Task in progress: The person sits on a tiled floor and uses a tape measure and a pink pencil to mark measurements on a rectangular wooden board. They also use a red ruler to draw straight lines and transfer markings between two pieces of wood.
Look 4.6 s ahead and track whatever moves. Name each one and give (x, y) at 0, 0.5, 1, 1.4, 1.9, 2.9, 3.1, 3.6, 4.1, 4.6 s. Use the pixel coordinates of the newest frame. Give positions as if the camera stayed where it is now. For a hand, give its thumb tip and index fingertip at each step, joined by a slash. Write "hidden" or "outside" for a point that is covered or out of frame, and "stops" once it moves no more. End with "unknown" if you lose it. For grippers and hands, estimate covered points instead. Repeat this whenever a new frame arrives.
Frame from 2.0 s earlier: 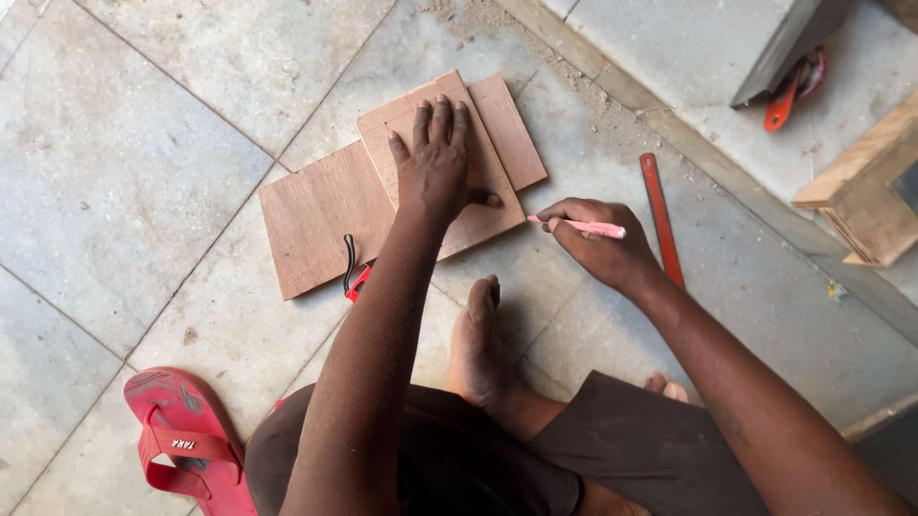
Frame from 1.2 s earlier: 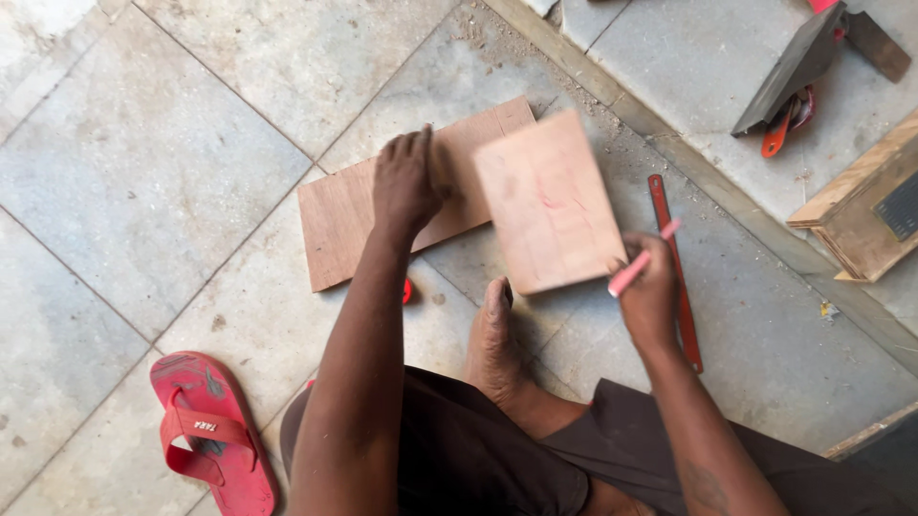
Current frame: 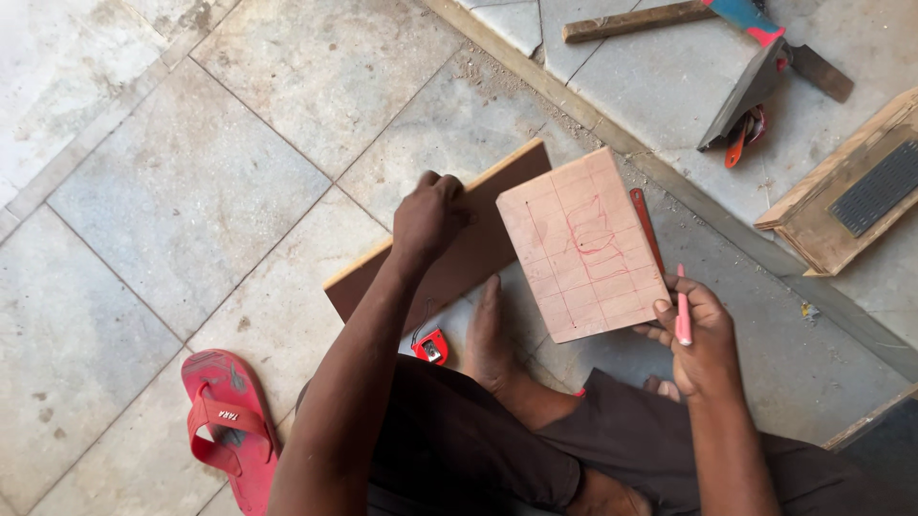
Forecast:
long rectangular plywood board: (442, 236) (471, 250) stops
small plywood piece with red markings: (584, 245) (514, 277) (509, 266) (505, 259) stops
pink pen: (683, 305) (618, 307) (605, 294) (596, 295) (595, 297) (592, 300) (593, 300) (597, 301) (598, 298) (613, 222)
left hand: (472, 220)/(456, 196) (459, 180)/(470, 183) (516, 212)/(494, 184) (525, 199)/(505, 172) stops
right hand: (658, 302)/(660, 283) (598, 302)/(588, 285) (584, 289)/(582, 271) (578, 287)/(575, 271) (576, 293)/(574, 275) (573, 293)/(572, 276) (573, 293)/(572, 276) (577, 292)/(576, 275) (579, 291)/(578, 274) (598, 212)/(588, 203)

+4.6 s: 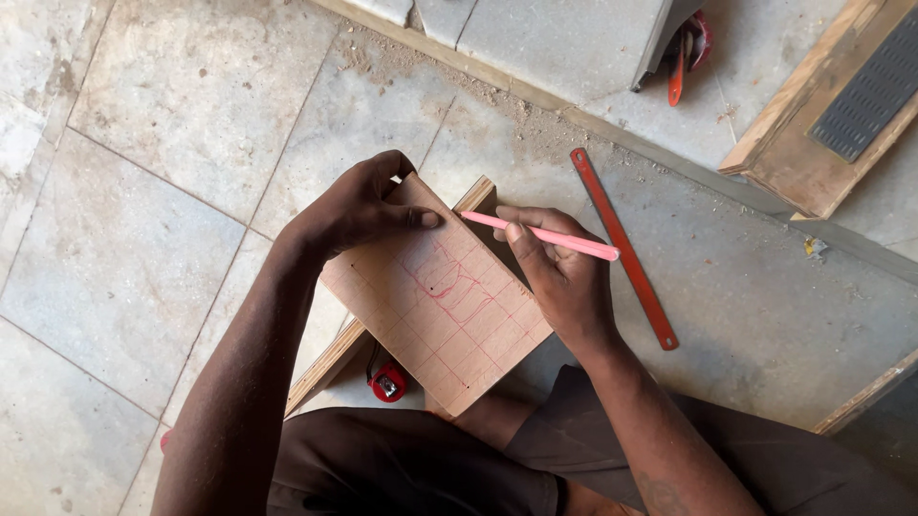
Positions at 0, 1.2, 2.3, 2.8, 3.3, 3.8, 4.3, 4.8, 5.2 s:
long rectangular plywood board: (384, 301) (385, 297) (380, 262) (372, 253) (332, 229) (394, 213) (411, 210) (429, 218) (428, 213)
small plywood piece with red markings: (435, 294) (441, 289) (603, 189) (586, 206) (528, 188) (549, 182) stops
pink pen: (541, 235) (531, 232) (694, 221) (654, 230) (575, 192) (701, 207) (696, 153) (686, 169) (658, 211)
red ruler-like hacksaw blade: (624, 248) (624, 248) (624, 248) (624, 248) (624, 248) (624, 248) (624, 248) (624, 248) (646, 201)
left hand: (438, 224)/(417, 181) (439, 218)/(416, 169) (363, 279)/(345, 266) (350, 247)/(333, 236) (270, 206)/(273, 198) (370, 169)/(368, 166) (389, 155)/(387, 155) (413, 159)/(411, 156) (409, 194)/(400, 154)
right hand: (515, 231)/(507, 214) (502, 226)/(496, 219) (645, 222)/(672, 202) (620, 241)/(631, 217) (578, 219)/(560, 178) (666, 226)/(677, 207) (694, 191)/(722, 171) (703, 194)/(718, 177) (634, 227)/(653, 207)

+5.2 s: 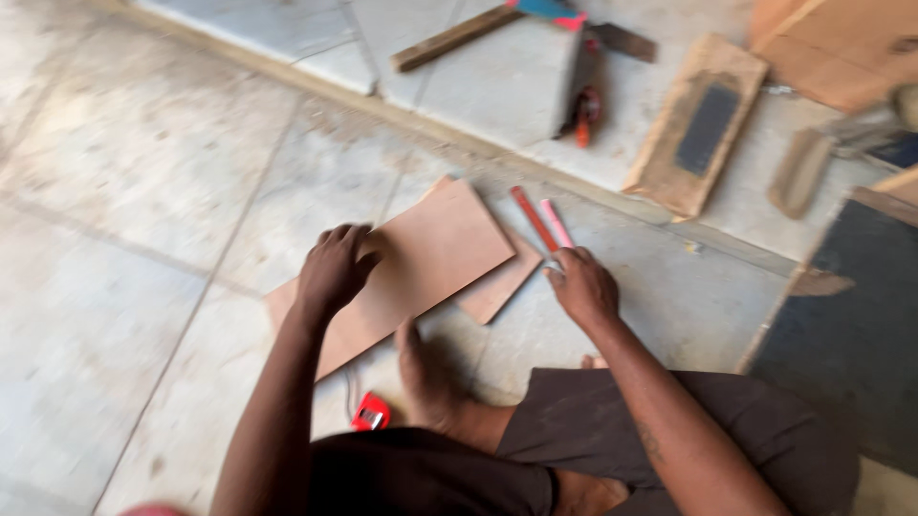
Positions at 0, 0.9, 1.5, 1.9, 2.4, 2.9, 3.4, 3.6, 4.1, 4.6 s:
long rectangular plywood board: (390, 275) (386, 288) (372, 317) stops
red ruler-like hacksaw blade: (552, 251) (556, 269) (477, 296) (443, 274) (433, 281) (431, 281) (432, 282) (432, 282) (426, 271) (422, 263)
left hand: (376, 257)/(368, 227) (387, 268)/(368, 237) (367, 261)/(357, 271) (388, 274)/(365, 267) (418, 280)/(407, 240) (417, 275)/(406, 236) (414, 268)/(407, 232) stops
right hand: (547, 272)/(556, 257) (555, 267)/(564, 257) (490, 305)/(484, 255) (478, 307)/(470, 266) (468, 315)/(459, 270) (469, 314)/(457, 274) (465, 318)/(455, 277) (466, 319)/(453, 277) (460, 304)/(445, 266) (458, 295)/(439, 255)

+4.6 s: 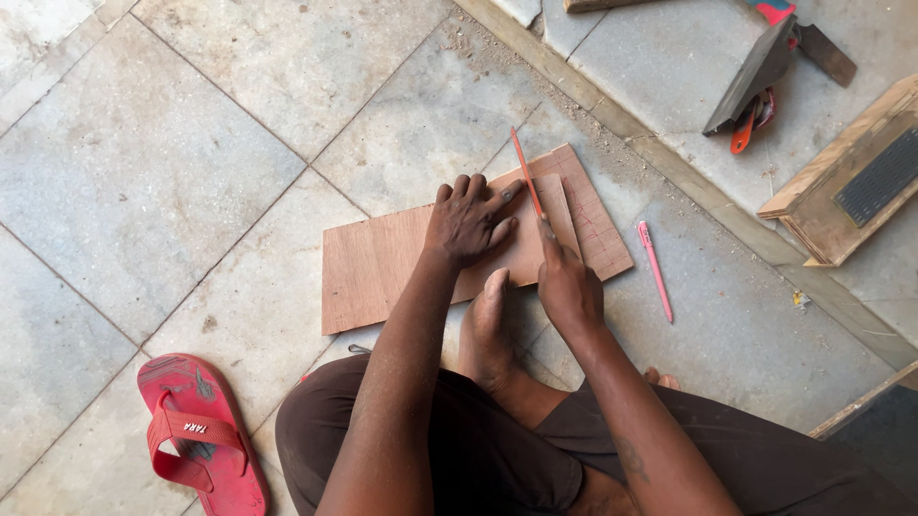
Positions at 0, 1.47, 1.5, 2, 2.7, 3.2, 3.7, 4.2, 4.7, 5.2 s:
red ruler-like hacksaw blade: (541, 218) (539, 223) (539, 221) (537, 220) (531, 240) (535, 245) (539, 239) (535, 216) (534, 207) (531, 202)
right hand: (546, 263)/(545, 215) (545, 269)/(543, 223) (544, 267)/(542, 221) (545, 266)/(542, 222) (533, 290)/(536, 242) (539, 293)/(542, 243) (541, 287)/(545, 240) (544, 266)/(542, 219) (543, 255)/(539, 209) (538, 249)/(536, 205)

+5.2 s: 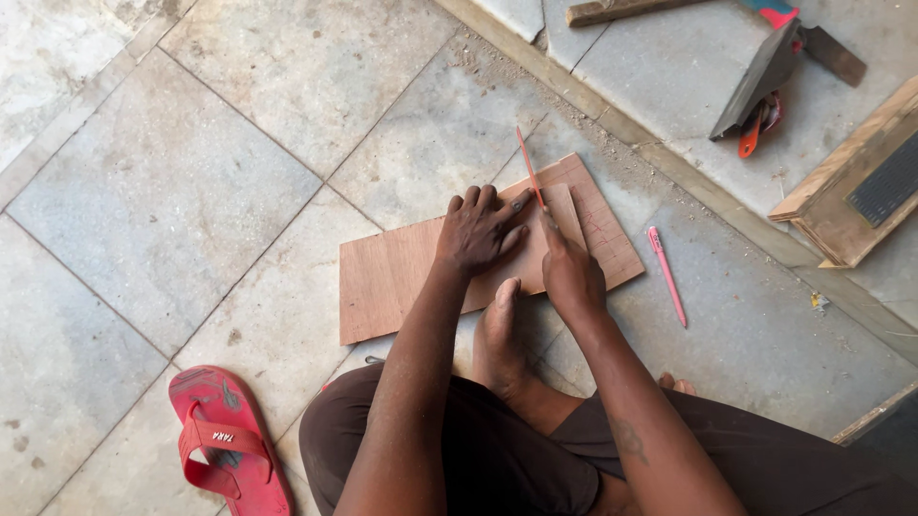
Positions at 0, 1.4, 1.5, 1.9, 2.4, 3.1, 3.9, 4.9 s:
long rectangular plywood board: (463, 264) (463, 264) (463, 264) (463, 264) (463, 264) (463, 264) (509, 188) (473, 221)
red ruler-like hacksaw blade: (544, 208) (547, 211) (549, 218) (547, 212) (551, 211) (567, 258) (720, 206) (626, 207)
left hand: (524, 228)/(531, 186) (528, 226)/(534, 188) (528, 228)/(533, 188) (528, 226)/(534, 188) (529, 225)/(535, 186) (529, 222)/(533, 182) (538, 153)/(508, 137) (431, 263)/(436, 272)
right hand: (552, 254)/(548, 210) (555, 263)/(553, 215) (557, 266)/(554, 219) (556, 257)/(552, 213) (560, 256)/(557, 210) (569, 301)/(580, 254) (686, 272)/(688, 262) (605, 242)/(596, 227)

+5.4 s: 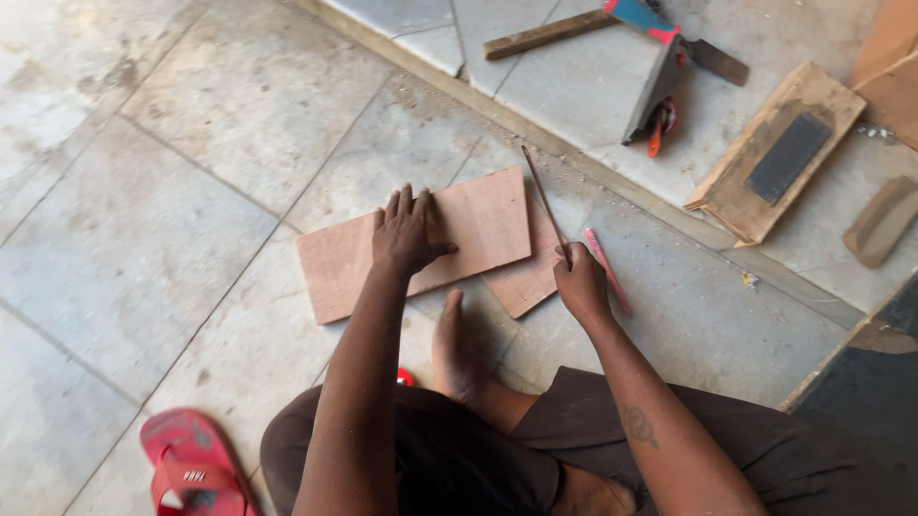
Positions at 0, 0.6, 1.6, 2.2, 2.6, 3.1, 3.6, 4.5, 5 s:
long rectangular plywood board: (416, 244) (403, 269) (411, 257) (364, 245) (358, 255) (353, 271) stops
pink pen: (607, 269) (607, 269) (582, 237) (561, 255) (576, 269) (546, 270) (520, 287) (480, 194) (490, 230)
red ruler-like hacksaw blade: (555, 229) (567, 229) (584, 237) stops
small red tape measure: (404, 377) (404, 377) (404, 377) (404, 377) (404, 377) (404, 377) (404, 377) (337, 216) (359, 231)
left hand: (456, 251)/(421, 184) (398, 226)/(381, 231) (418, 216)/(410, 213) (350, 196)/(347, 203) (369, 220)/(357, 203) (364, 453)/(351, 411) (376, 431)/(354, 387) (352, 230)/(326, 218) (365, 250)/(345, 222)
right hand: (559, 258)/(562, 248) (568, 259)/(581, 235) (573, 255)/(587, 241) (532, 291)/(564, 240) (546, 306)/(592, 259) (540, 294)/(562, 273) (514, 303)/(531, 292) (483, 216)/(473, 198) (488, 245)/(480, 239)

